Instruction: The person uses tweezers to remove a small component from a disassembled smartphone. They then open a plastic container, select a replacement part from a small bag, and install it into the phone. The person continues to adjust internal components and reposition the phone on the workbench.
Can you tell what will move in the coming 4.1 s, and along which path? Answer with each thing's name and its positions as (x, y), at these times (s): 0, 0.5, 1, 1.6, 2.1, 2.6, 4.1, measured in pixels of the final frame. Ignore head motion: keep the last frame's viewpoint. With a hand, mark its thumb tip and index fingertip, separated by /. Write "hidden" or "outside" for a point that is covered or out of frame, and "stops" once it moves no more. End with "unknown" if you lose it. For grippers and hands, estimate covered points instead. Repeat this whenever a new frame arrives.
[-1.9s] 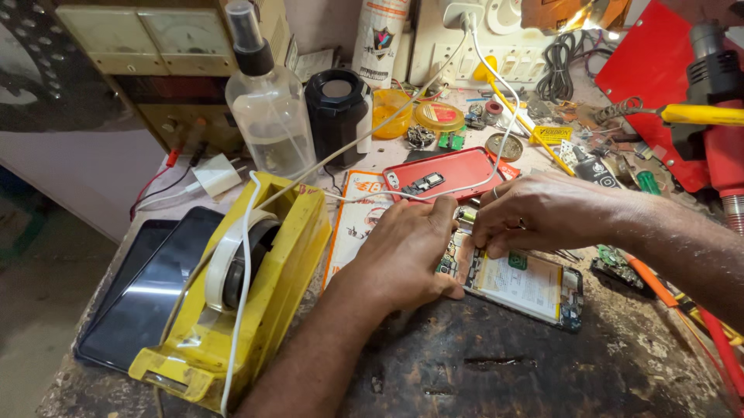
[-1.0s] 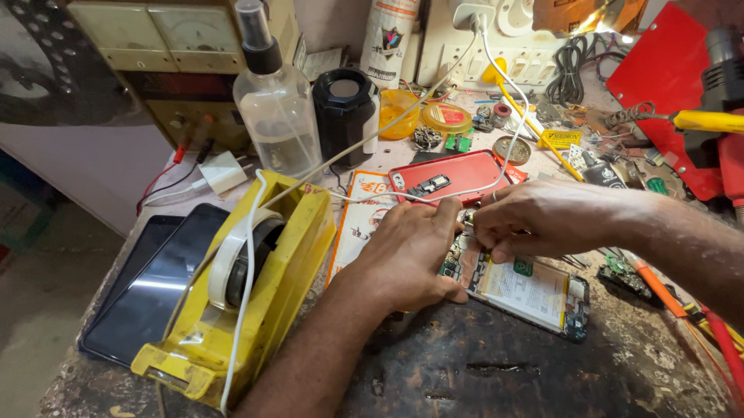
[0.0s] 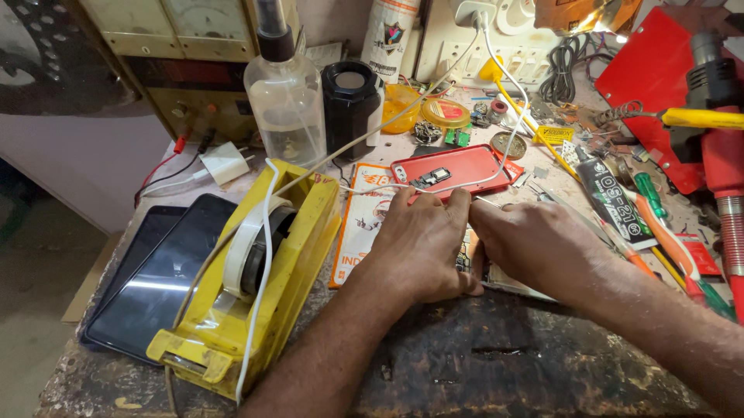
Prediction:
disassembled smartphone: (507, 280) (498, 273) (508, 266) (521, 272) (515, 273) (511, 276) (526, 265)
left hand: (476, 298)/(456, 205) (477, 295)/(456, 204) (477, 298)/(457, 212) (480, 296)/(461, 205) (484, 301)/(461, 202) (475, 305)/(461, 206) (472, 292)/(475, 209)
right hand: (483, 237)/(483, 219) (489, 238)/(480, 219) (494, 247)/(503, 243) (485, 246)/(493, 222) (483, 251)/(492, 233) (485, 265)/(499, 227) (634, 277)/(642, 261)

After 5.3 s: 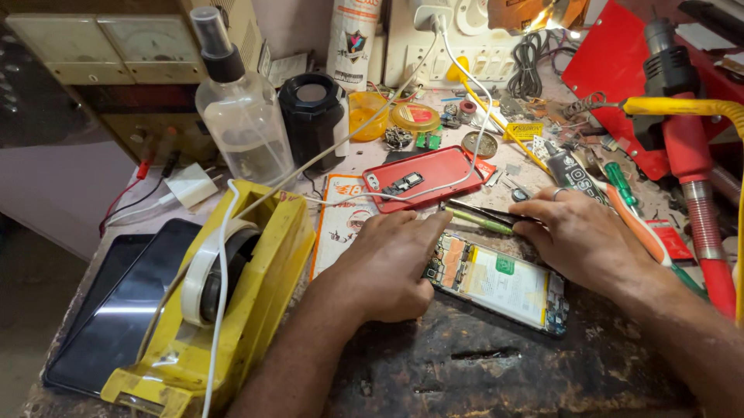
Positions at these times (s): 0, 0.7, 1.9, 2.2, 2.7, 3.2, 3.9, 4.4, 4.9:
disassembled smartphone: (494, 281) (500, 281) (512, 275) (509, 277) (507, 279) (516, 282) (517, 283) (513, 279) (502, 261)
black tweezers: (494, 214) (530, 175) (509, 193) (463, 204) (433, 203) (452, 203) (447, 211) (573, 176) (587, 189)
slim light-green screwdriver: (479, 221) (551, 207) (506, 173) stops
phone motherboard with copper shield: (448, 262) (449, 262) (458, 245) (455, 245) (454, 252) (461, 251) (464, 254) (461, 255) (462, 246)
left hand: (420, 285)/(441, 211) (449, 310)/(458, 220) (461, 281)/(451, 211) (458, 280)/(446, 210) (459, 287)/(454, 223) (467, 290)/(454, 224) (468, 295)/(455, 219) (470, 252)/(466, 235) (468, 239)/(470, 229)
right hand: (519, 228)/(515, 214) (548, 194)/(527, 175) (491, 220)/(484, 202) (470, 228)/(468, 193) (452, 220)/(441, 186) (466, 229)/(453, 194) (463, 229)/(448, 190) (525, 175)/(515, 182) (513, 220)/(533, 189)

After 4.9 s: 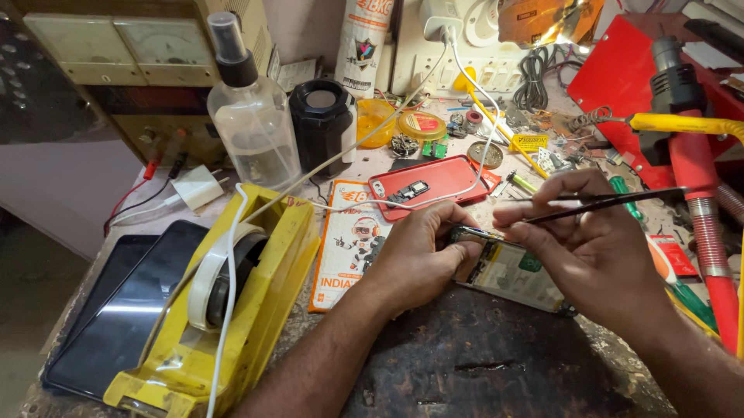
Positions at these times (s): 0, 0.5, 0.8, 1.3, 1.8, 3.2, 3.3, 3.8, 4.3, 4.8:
disassembled smartphone: (509, 272) (504, 271) (498, 267) (486, 264) (503, 260) (507, 260) (508, 261) (505, 260) (506, 258) (499, 250)
black tweezers: (599, 203) (566, 197) (542, 214) (529, 278) (560, 223) (467, 163) (462, 146) (435, 162) (566, 159) (562, 170)
small SIM card tray: hidden hidden (472, 230) (466, 227) hidden hidden hidden hidden (443, 176) (443, 176)
phone motherboard with copper shield: (470, 255) (467, 256) (468, 258) (463, 257) (464, 254) (461, 254) (461, 253) (460, 253) (458, 251) (461, 218)
left hand: (476, 249)/(478, 239) (474, 246)/(474, 236) (473, 245)/(471, 233) (472, 243)/(467, 229) (471, 243)/(462, 222) (469, 246)/(440, 216) (469, 244)/(442, 214) (470, 243)/(441, 216) (464, 232)/(452, 213) (463, 235)/(449, 202)
right hand: (522, 231)/(543, 201) (505, 231)/(523, 196) (496, 228)/(518, 206) (485, 252)/(499, 250) (510, 213)/(520, 198) (462, 184)/(461, 183) (461, 167)/(466, 162) (443, 171)/(444, 167) (554, 178)/(525, 194) (552, 194)/(533, 216)

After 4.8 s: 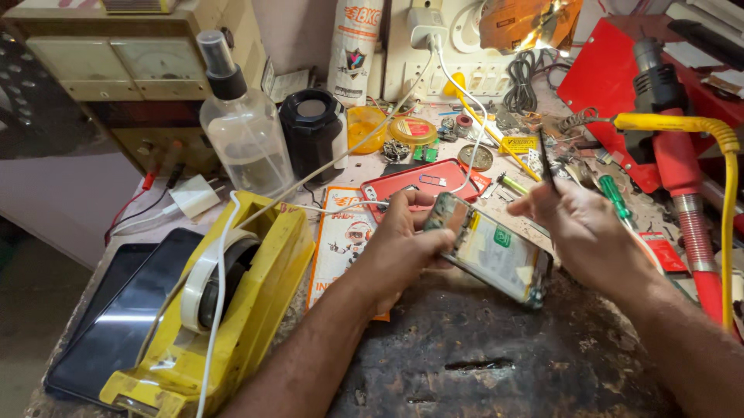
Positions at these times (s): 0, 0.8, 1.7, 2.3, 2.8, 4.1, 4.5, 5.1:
disassembled smartphone: (487, 248) (454, 270) (459, 268) (459, 269) (459, 270) (457, 276) (461, 285) (465, 299)
black tweezers: (546, 168) (564, 160) (527, 143) (519, 147) (529, 150) (527, 166) (582, 220) (581, 228)
phone motherboard with copper shield: (449, 218) (446, 214) (455, 213) (456, 215) (457, 215) (456, 240) (459, 248) (466, 261)
tiny rectangular earpiece speaker: hidden hidden hidden hidden hidden (480, 194) (525, 223) (519, 245)
left hand: (451, 234)/(437, 202) (464, 242)/(436, 199) (470, 245)/(447, 190) (472, 245)/(448, 192) (468, 245)/(449, 204) (465, 254)/(435, 195) (469, 263)/(435, 205) (476, 281)/(446, 219)
right hand: (537, 192)/(520, 214) (547, 176)/(524, 191) (501, 163)/(507, 142) (497, 161)/(495, 149) (505, 165)/(497, 151) (489, 187)/(486, 191) (544, 222)/(530, 219) (536, 248)/(521, 239)

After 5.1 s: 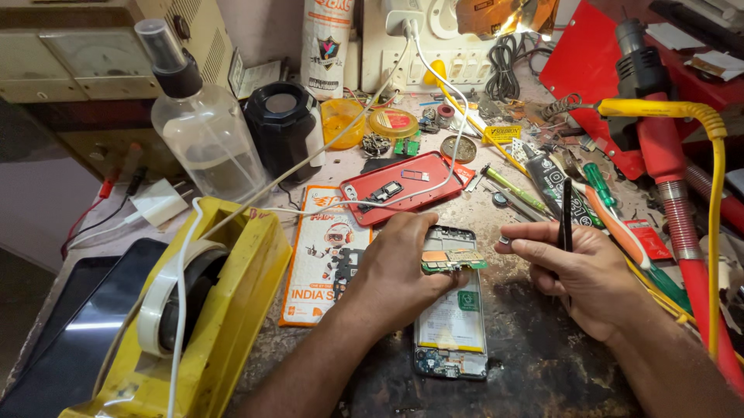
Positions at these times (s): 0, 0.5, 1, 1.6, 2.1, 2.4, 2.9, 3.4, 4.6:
black tweezers: (566, 221) (561, 221) (560, 237) (561, 240) (576, 247) (577, 242) (579, 257) (578, 256) hidden
tiny rectangular earpiece speaker: (505, 240) (505, 246) (500, 257) (499, 260) (510, 272) (512, 276) (504, 272) (501, 270) hidden
left hand: (462, 282)/(429, 218) (458, 287)/(431, 222) (476, 256)/(480, 246) (495, 266)/(499, 254) (503, 279)/(507, 268) (501, 282)/(507, 271) (500, 261)/(498, 266) (493, 249)/(497, 268) (459, 229)/(457, 223)
right hand: (522, 244)/(506, 234) (516, 248)/(508, 240) (519, 259)/(518, 240) (517, 265)/(521, 235) (530, 275)/(538, 242) (531, 274)/(541, 246) (521, 279)/(543, 250) (519, 280)/(540, 249) (520, 278)/(520, 242)

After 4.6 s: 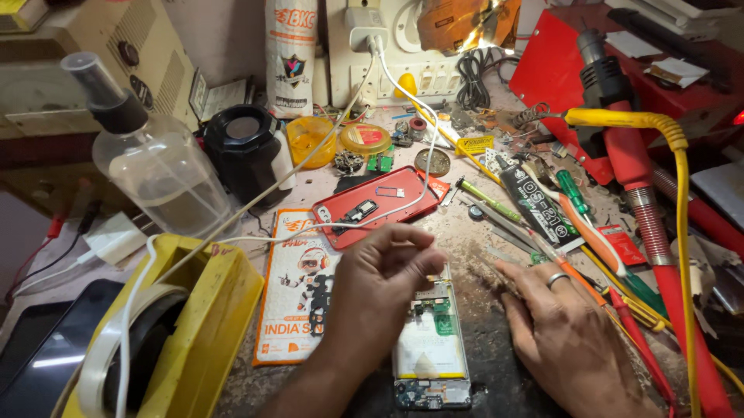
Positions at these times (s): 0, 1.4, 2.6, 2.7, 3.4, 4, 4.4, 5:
disassembled smartphone: (428, 331) (428, 331) (428, 331) (428, 331) (425, 333) (428, 339) (428, 342) (430, 349)
orange and white toothbrush: (577, 221) (462, 265) (452, 267) (472, 257) (494, 272) (493, 275) (505, 283) (484, 295)
left hand: (438, 252)/(436, 245) (408, 224)/(412, 211) (388, 216)/(379, 201) (376, 218)/(372, 210) (456, 354)/(420, 277) (455, 355)/(418, 288) stops
right hand: (505, 297)/(503, 259) (478, 308)/(472, 278) (458, 308)/(458, 275) (479, 296)/(477, 266) (523, 291)/(505, 265) (504, 297)/(491, 266) (516, 302)/(497, 274) (509, 304)/(490, 280)

